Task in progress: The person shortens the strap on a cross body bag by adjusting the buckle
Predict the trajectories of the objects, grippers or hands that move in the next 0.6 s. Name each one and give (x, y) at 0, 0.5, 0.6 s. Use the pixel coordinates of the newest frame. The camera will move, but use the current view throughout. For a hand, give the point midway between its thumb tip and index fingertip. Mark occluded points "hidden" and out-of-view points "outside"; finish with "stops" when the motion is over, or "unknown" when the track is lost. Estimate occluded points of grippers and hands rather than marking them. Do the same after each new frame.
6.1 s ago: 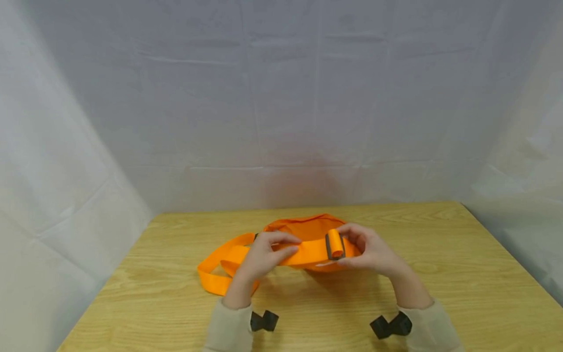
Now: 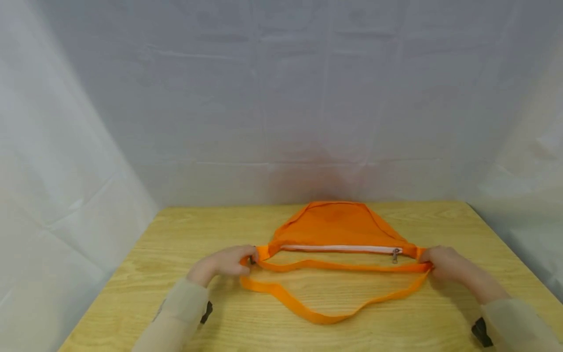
left hand: (246, 263) (253, 255) (255, 256)

